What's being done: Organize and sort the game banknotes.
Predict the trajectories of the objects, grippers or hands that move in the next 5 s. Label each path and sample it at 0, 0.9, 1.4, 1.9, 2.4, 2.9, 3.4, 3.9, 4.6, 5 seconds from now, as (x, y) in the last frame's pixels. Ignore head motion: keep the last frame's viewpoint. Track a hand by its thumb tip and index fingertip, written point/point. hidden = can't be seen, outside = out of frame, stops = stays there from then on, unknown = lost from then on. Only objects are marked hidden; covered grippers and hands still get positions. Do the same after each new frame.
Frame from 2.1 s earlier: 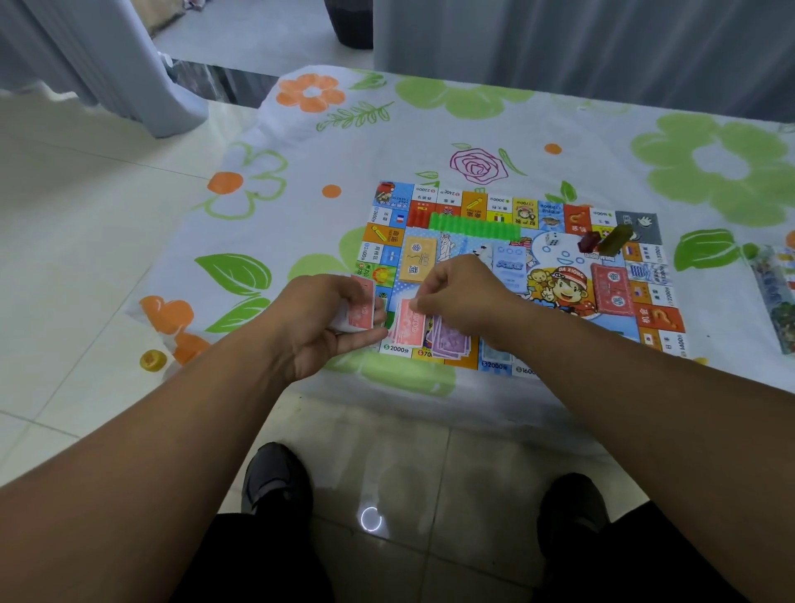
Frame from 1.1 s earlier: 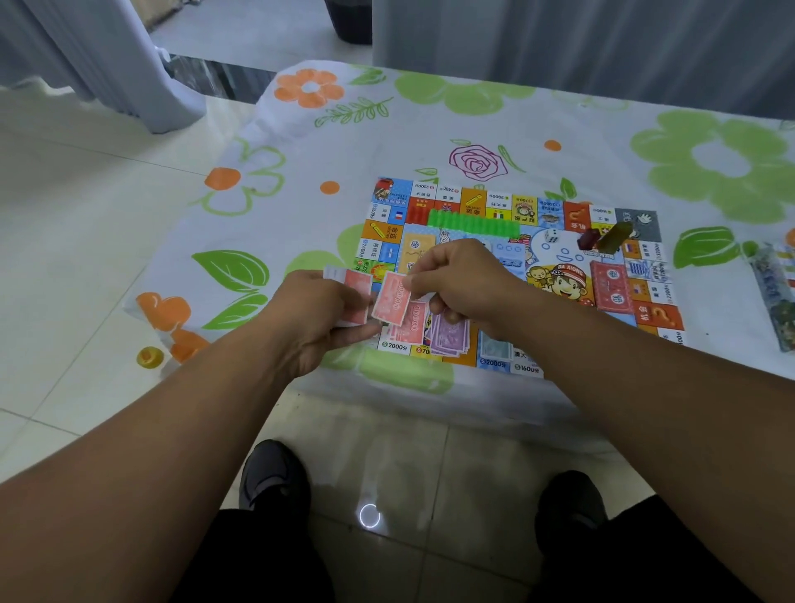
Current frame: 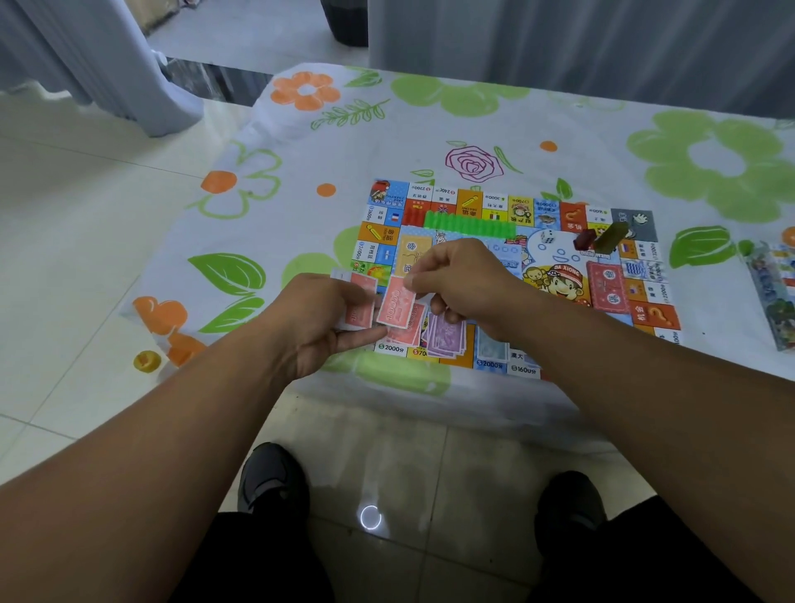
stack of mixed banknotes: (354, 300) (364, 299) (346, 297) (353, 301) (306, 303) (325, 300) (383, 290) (426, 291) (465, 301) (483, 307)
red banknote: (397, 302) (408, 322) hidden hidden hidden hidden hidden hidden hidden hidden
red banknote: (360, 300) (385, 301) (404, 316) (404, 326) (404, 326) (404, 326) (404, 326) hidden hidden hidden
green banknote: hidden hidden (352, 297) (360, 301) (363, 302) (364, 314) hidden hidden hidden hidden
teal banknote: hidden hidden hidden hidden (310, 304) (329, 299) (407, 290) (499, 329) (500, 340) (500, 340)
blue banknote: hidden hidden hidden hidden hidden hidden hidden (431, 293) (479, 303) (500, 311)
left hand: (370, 303)/(377, 295) (384, 315)/(391, 294) (364, 306)/(369, 295) (363, 311)/(375, 295) (327, 311)/(319, 296) (336, 301)/(343, 293) (405, 304)/(408, 280) (443, 303)/(444, 289) (483, 316)/(481, 297) (505, 320)/(494, 299)
right hand: (410, 285)/(414, 285) (393, 277)/(402, 285) (415, 298)/(420, 301) (385, 280)/(395, 287) (370, 283)/(380, 284) (373, 283)/(380, 285) (415, 269)/(424, 274) (506, 306)/(506, 309) (490, 276)/(498, 290) (516, 297)/(521, 297)

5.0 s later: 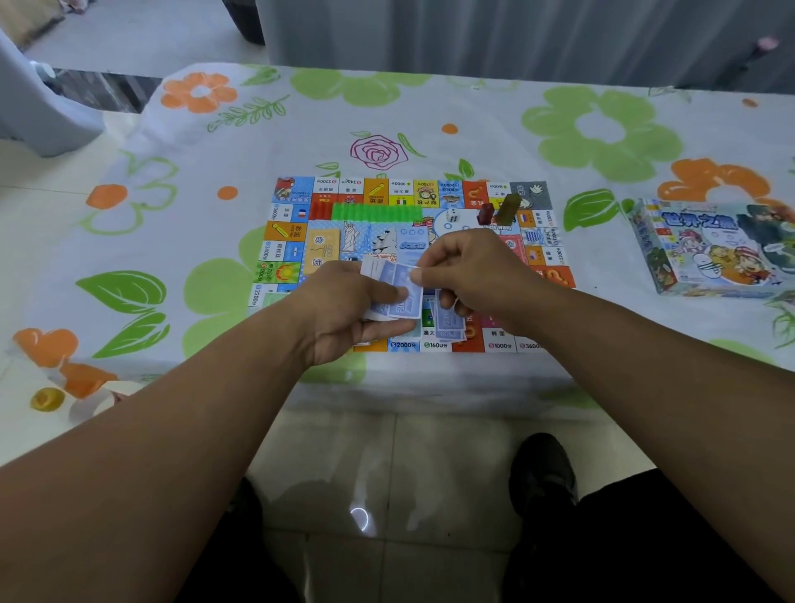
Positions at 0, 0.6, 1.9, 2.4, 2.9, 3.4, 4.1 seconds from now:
stack of mixed banknotes: (388, 290) (380, 289) (377, 291) (376, 291) (351, 287) (375, 288) (379, 288)
blue banknote: (404, 291) (443, 311) hidden hidden hidden hidden hidden
blue banknote: hidden (385, 289) (447, 313) (447, 321) (447, 321) (447, 321) hidden
teal banknote: hidden hidden (383, 291) (394, 295) (407, 316) (407, 324) (407, 324)
blue banknote: hidden hidden hidden hidden (356, 286) (393, 289) (448, 311)
left hand: (406, 300)/(400, 281) (398, 290)/(402, 285) (388, 295)/(399, 284) (398, 303)/(401, 285) (365, 287)/(371, 280) (392, 301)/(398, 286) (383, 294)/(397, 287)
right hand: (414, 275)/(421, 275) (454, 290)/(460, 292) (448, 293)/(451, 286) (403, 272)/(407, 275) (412, 295)/(419, 297) (401, 265)/(409, 275) (449, 291)/(455, 289)

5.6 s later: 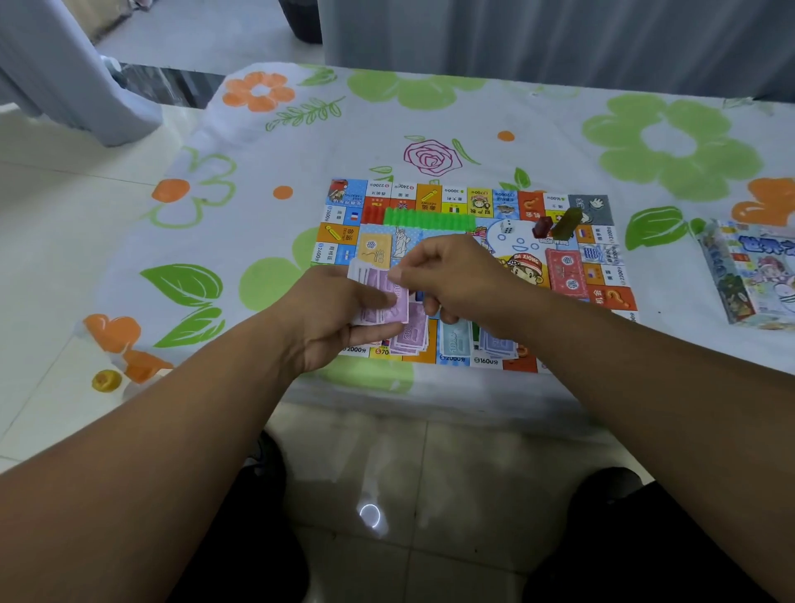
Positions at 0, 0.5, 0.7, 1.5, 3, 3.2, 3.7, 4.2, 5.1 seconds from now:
stack of mixed banknotes: (373, 295) (354, 292) (361, 296) (350, 297) (382, 296) (397, 296) (420, 296) (431, 298) (351, 290)
purple banknote: (391, 297) (414, 317) (414, 324) hidden hidden hidden hidden hidden hidden
purple banknote: hidden (360, 293) (366, 294) (409, 313) hidden hidden hidden hidden hidden
blue banknote: hidden hidden hidden hidden (390, 297) (414, 299) (488, 314) (499, 338) (499, 338)
purple banknote: hidden hidden hidden hidden hidden hidden (428, 297) (443, 300) (415, 313)
left hand: (394, 308)/(400, 281) (372, 298)/(377, 291) (371, 296)/(380, 289) (362, 295)/(370, 288) (391, 305)/(399, 284) (417, 308)/(418, 290) (438, 305)/(439, 298) (436, 308)/(448, 296) (371, 295)/(378, 292)
right hand: (393, 272)/(403, 279) (413, 296)/(425, 299) (417, 300)/(426, 297) (416, 291)/(425, 295) (423, 271)/(430, 284) (429, 274)/(435, 283) (500, 294)/(501, 298) (507, 300)/(506, 296) (426, 292)/(431, 296)

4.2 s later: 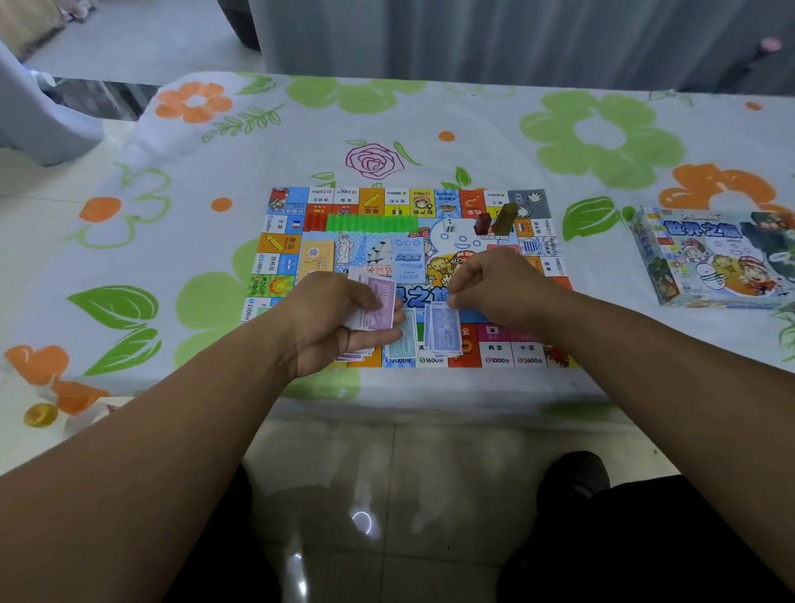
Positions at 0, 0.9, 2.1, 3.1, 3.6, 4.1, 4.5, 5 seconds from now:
stack of mixed banknotes: (371, 302) (289, 300) (325, 302) (312, 301) (299, 304) (316, 305) (289, 303) (309, 305)
purple banknote: (379, 303) (355, 318) (354, 337) (354, 337) hidden hidden hidden hidden
teal banknote: hidden (290, 300) (398, 328) (399, 338) stops
purple banknote: hidden hidden (331, 302) (352, 303) (357, 332) (357, 332) hidden hidden
purple banknote: hidden hidden hidden (314, 303) (301, 301) (333, 306) (352, 320) (357, 329)
purple banknote: hidden hidden hidden hidden hidden hidden (295, 304) (320, 306)
left hand: (376, 312)/(389, 299) (309, 304)/(318, 300) (335, 308)/(349, 299) (331, 311)/(340, 288) (307, 308)/(321, 295) (336, 317)/(343, 293) (303, 302)/(312, 295) (320, 317)/(331, 290)
right hand: (448, 298)/(448, 294) (367, 296)/(373, 300) (406, 306)/(411, 307) (361, 285)/(368, 287) (362, 302)/(370, 303) (341, 283)/(349, 285) (361, 300)/(369, 302) (351, 285)/(365, 293)

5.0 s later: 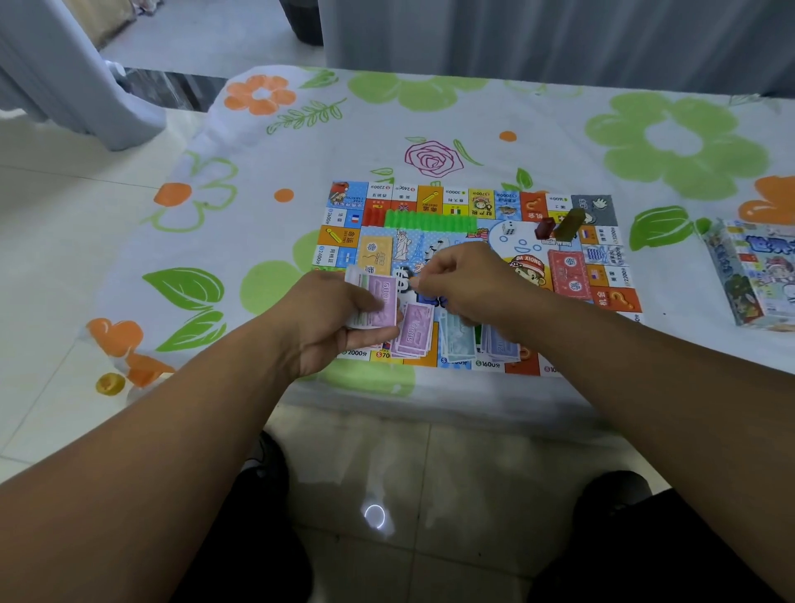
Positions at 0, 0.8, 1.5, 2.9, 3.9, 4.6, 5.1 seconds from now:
stack of mixed banknotes: (371, 300) (357, 299) (365, 300) (305, 293) (357, 296) (385, 297) (387, 299)
purple banknote: (381, 301) (415, 322) (413, 331) (413, 331) hidden hidden hidden
green banknote: hidden (362, 299) (388, 302) (316, 338) stops
purple banknote: hidden hidden (364, 299) (317, 293) (414, 325) (414, 334) (414, 334)
teal banknote: hidden hidden hidden hidden (361, 295) (424, 297) (459, 330)
left hand: (381, 312)/(393, 286) (358, 303)/(375, 289) (387, 309)/(393, 283) (319, 307)/(327, 286) (368, 301)/(379, 289) (409, 301)/(411, 288) (390, 310)/(410, 294)
right hand: (413, 282)/(424, 291) (419, 306)/(430, 305) (396, 284)/(401, 284) (329, 267)/(340, 277) (421, 303)/(430, 303) (433, 279)/(439, 281) (464, 304)/(466, 307)

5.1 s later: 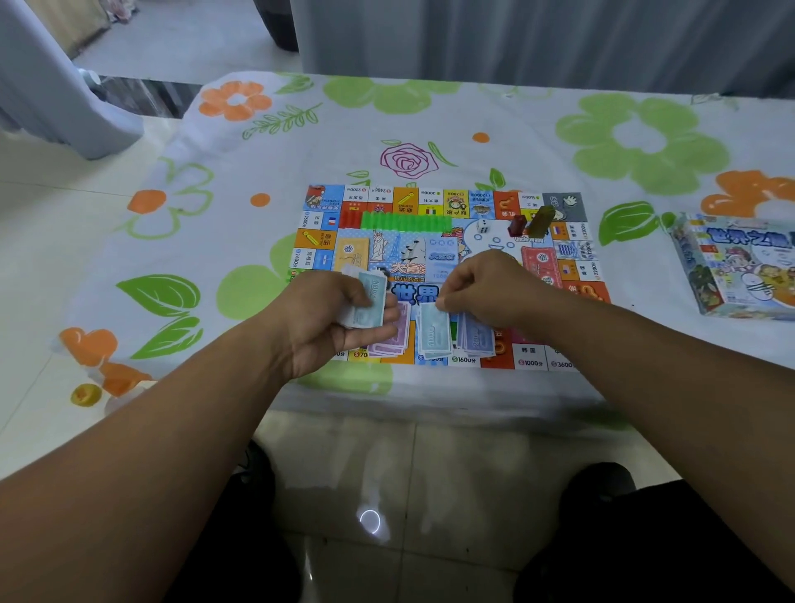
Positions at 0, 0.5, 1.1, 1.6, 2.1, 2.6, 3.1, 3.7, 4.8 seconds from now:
stack of mixed banknotes: (363, 298) (373, 301) (346, 286) (346, 290) (325, 300) (231, 300) (267, 303) (337, 290) (380, 297)
teal banknote: (369, 300) (391, 304) (427, 314) (433, 338) (433, 338) (433, 338) (433, 338) (433, 338) hidden
green banknote: hidden hidden (353, 287) (352, 289) (344, 302) (300, 303) (302, 321) hidden hidden
teal banknote: hidden hidden hidden hidden hidden (232, 300) (271, 303) (372, 287) (438, 331)
yellow banknote: hidden hidden hidden hidden hidden hidden hidden (344, 290) (401, 299)
left hand: (365, 310)/(385, 294) (392, 317)/(395, 298) (364, 299)/(370, 288) (350, 295)/(366, 286) (346, 312)/(350, 288) (251, 298)/(258, 295) (270, 314)/(288, 300) (362, 297)/(364, 276) (405, 307)/(404, 290)
right hand: (439, 302)/(442, 304) (402, 272)/(413, 286) (445, 298)/(451, 306) (448, 296)/(454, 301) (351, 283)/(359, 282) (320, 281)/(328, 283) (322, 285)/(326, 284) (385, 269)/(390, 268) (415, 276)/(421, 280)

